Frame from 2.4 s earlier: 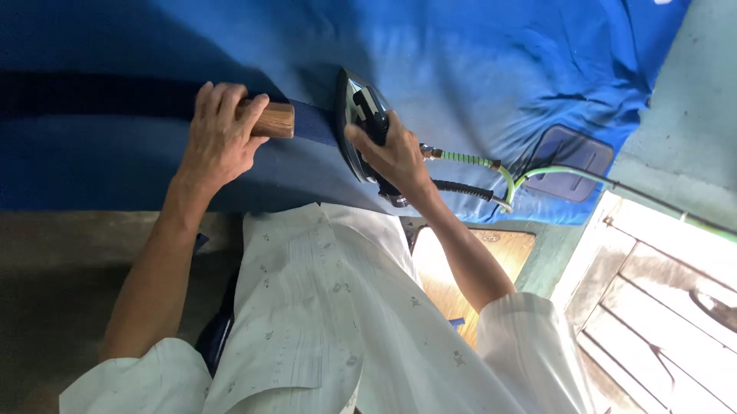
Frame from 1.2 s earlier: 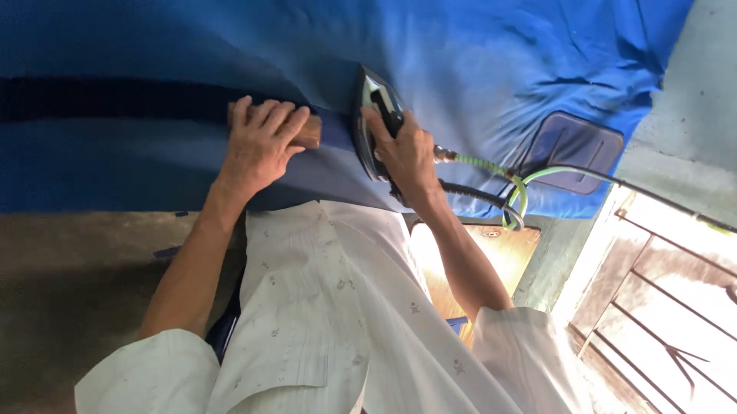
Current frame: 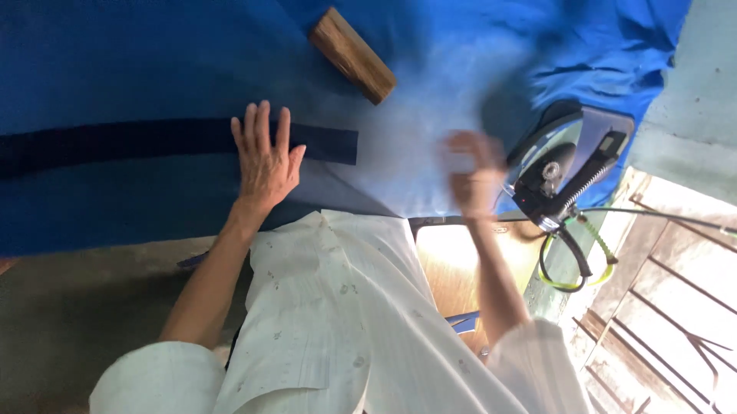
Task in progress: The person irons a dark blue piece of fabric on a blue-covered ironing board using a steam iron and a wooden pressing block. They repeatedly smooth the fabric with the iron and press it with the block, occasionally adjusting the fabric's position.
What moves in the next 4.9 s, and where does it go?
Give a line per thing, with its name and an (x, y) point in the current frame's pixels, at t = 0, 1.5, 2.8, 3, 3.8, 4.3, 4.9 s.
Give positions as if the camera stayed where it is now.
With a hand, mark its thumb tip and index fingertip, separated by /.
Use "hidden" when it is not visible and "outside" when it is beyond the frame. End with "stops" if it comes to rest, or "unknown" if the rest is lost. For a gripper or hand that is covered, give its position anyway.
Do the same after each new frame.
black and silver steam iron: (558, 167) (558, 167) (558, 167) (558, 167) (558, 167) (557, 167) (426, 188)
dark blue fabric strip: (155, 137) (205, 134) (208, 138) stops
left hand: (305, 142)/(290, 110) (339, 144)/(336, 136) (331, 136)/(316, 129) (332, 135)/(330, 124) (379, 141)/(345, 148) (374, 149)/(344, 147) (378, 147)/(348, 144)
right hand: (464, 173)/(452, 143) (385, 154)/(390, 151) (394, 146)/(404, 159) (391, 146)/(403, 158) (457, 130)/(470, 137) (589, 141)/(578, 160) (405, 216)/(420, 202)

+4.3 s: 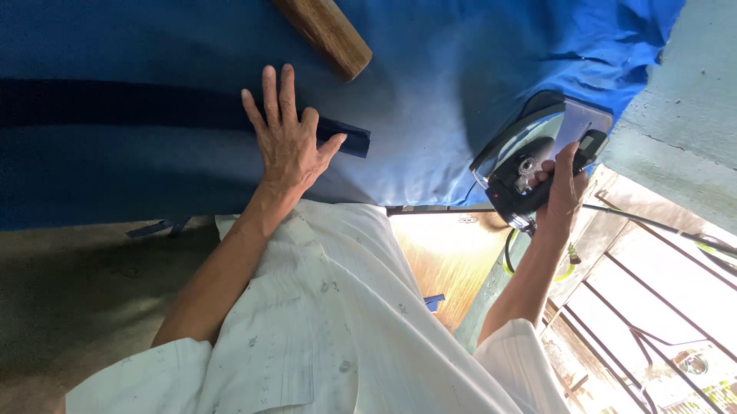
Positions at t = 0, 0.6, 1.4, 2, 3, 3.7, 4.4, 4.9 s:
black and silver steam iron: (536, 167) (399, 182) (344, 157) (343, 161) (320, 154) (309, 147) (290, 132) (277, 133)
dark blue fabric strip: (155, 105) (144, 109) (64, 113) (60, 110) (42, 108) (28, 113) (47, 107) (11, 98)
left hand: (344, 133)/(309, 129) (348, 132)/(314, 127) (268, 121)/(260, 117) (267, 115)/(246, 115) (235, 110)/(197, 108) (196, 102)/(182, 114) (166, 100)/(147, 121) (143, 99)/(118, 107)
right hand: (572, 143)/(557, 161) (374, 213)/(392, 197) (326, 197)/(335, 191) (323, 201)/(328, 193) (298, 188)/(318, 188) (307, 187)/(311, 178) (267, 175)/(289, 152) (233, 196)/(283, 163)

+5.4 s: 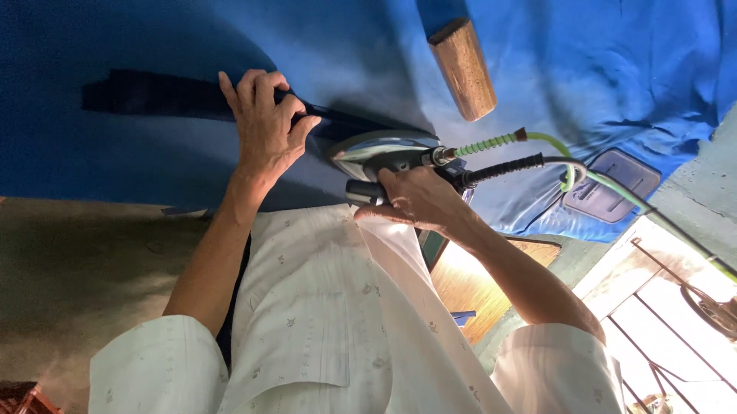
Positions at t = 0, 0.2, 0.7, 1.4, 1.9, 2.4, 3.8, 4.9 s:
black and silver steam iron: (391, 163) (393, 155) (399, 147) (399, 129) (407, 125) (525, 107) (361, 165) (333, 154)
wooden pressing block: (463, 70) (463, 70) (463, 70) (386, 120) (331, 156) (404, 146) (366, 26) (366, 26)
dark blue fabric strip: (276, 108) (280, 107) (308, 136) (308, 136) (308, 136) (308, 136) (277, 120) (263, 116)
left hand: (319, 116)/(297, 125) (323, 111)/(295, 122) (427, 71)/(455, 63) unknown
right hand: (360, 218)/(398, 193) (359, 205)/(401, 187) (364, 176)/(405, 170) (362, 159)/(404, 150) (370, 149)/(412, 143) (525, 85)/(522, 102) (348, 206)/(359, 191) (319, 197)/(333, 182)

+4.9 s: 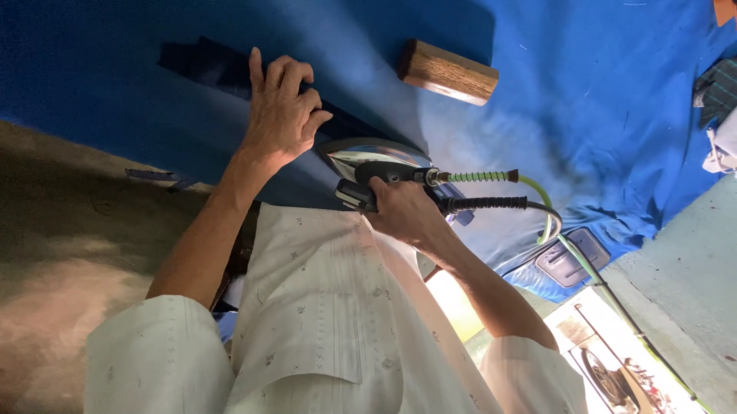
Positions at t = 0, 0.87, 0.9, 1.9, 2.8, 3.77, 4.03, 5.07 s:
black and silver steam iron: (383, 173) (377, 170) (376, 171) (363, 155) (347, 136) (336, 124) (342, 126) (345, 93)
wooden pressing block: (449, 72) (449, 72) (449, 72) (449, 72) (449, 72) (449, 72) (452, 77) outside
dark blue fabric strip: (334, 121) (323, 118) (323, 119) (313, 111) (291, 103) (310, 104) stops
left hand: (332, 116)/(311, 110) (312, 105)/(292, 99) (312, 106)/(291, 98) (285, 94)/(265, 88) (253, 77)/(234, 83) (270, 40)/(239, 24) (406, 90)/(453, 28) (247, 12)/outside
right hand: (360, 208)/(375, 197) (364, 209)/(369, 195) (363, 207)/(368, 194) (345, 192)/(356, 178) (316, 174)/(346, 163) (302, 162)/(332, 152) (292, 154)/(341, 152) (303, 111)/(349, 116)

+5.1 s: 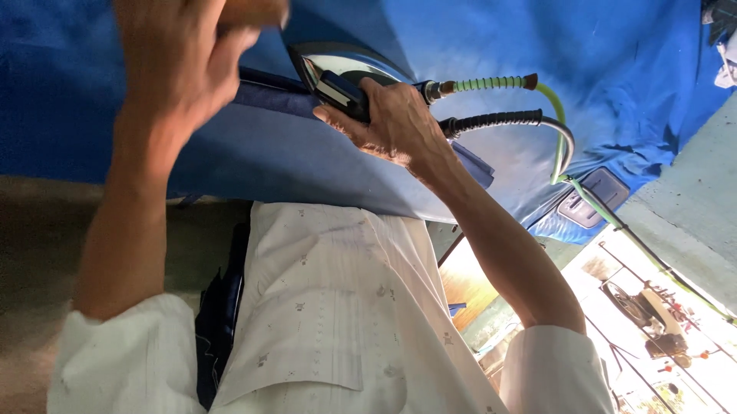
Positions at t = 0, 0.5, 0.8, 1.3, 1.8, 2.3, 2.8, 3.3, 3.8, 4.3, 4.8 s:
black and silver steam iron: (359, 90) (381, 72) (473, 68) (498, 70) (444, 134) (310, 150) (309, 137) (304, 135) (285, 126) (280, 124) (282, 138)
wooden pressing block: (240, 12) (352, 148) (381, 124) (380, 125) outside stops
dark blue fabric strip: (302, 100) (302, 100) (302, 100) (302, 100) (344, 116) (331, 110) (325, 102) (319, 99) (310, 94) (310, 94) (318, 99)
left hand: (251, 28)/outside (351, 156)/(382, 142) (378, 136)/(409, 112) (373, 137)/(413, 118) (249, 96)/(230, 72) (257, 102)/(238, 89) (247, 98)/(221, 88) (238, 90)/(210, 88) (202, 80)/(185, 83) (202, 73)/(187, 82) (203, 76)/(177, 67)
right hand: (323, 117)/(365, 111) (342, 95)/(378, 95) (454, 37)/(465, 67) (508, 35)/(518, 78) (435, 163)/(443, 134) (274, 211)/(315, 184) (275, 202)/(322, 178) (272, 198)/(317, 172) (252, 189)/(303, 165) (245, 187)/(294, 162) (255, 206)/(292, 179)

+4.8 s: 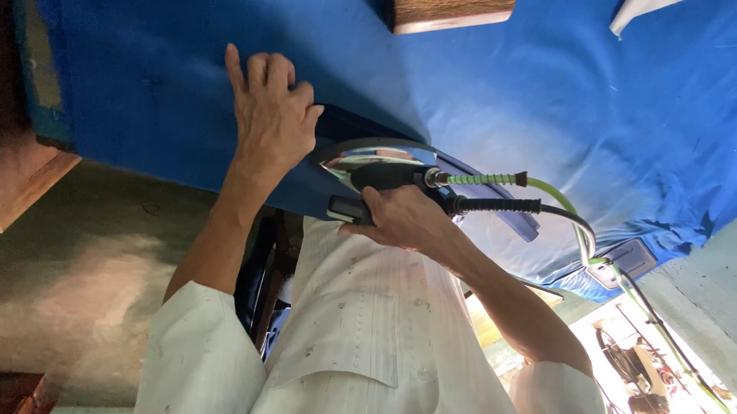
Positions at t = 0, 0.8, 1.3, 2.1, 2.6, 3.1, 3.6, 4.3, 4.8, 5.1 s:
black and silver steam iron: (380, 176) (391, 172) (415, 182) (381, 159) (382, 137) (364, 145) (370, 137) (388, 125) (510, 187) (451, 216)
wooden pressing block: (453, 14) (453, 14) (453, 14) (453, 14) outside outside (243, 29) (318, 167) (351, 141) (354, 138)
dark blue fabric strip: (409, 140) (406, 141) (408, 140) (430, 159) stops
left hand: (322, 109)/(304, 100) (327, 122)/(319, 117) (326, 121)/(309, 120) (313, 73)/(291, 81) unknown
right hand: (344, 232)/(381, 213) (353, 223)/(391, 206) (379, 231)/(409, 210) (331, 203)/(376, 186) (322, 154)/(352, 153) (292, 181)/(320, 163) (323, 166)/(351, 153) (343, 142)/(382, 147) (479, 192)/(498, 208) (423, 248)/(451, 235)

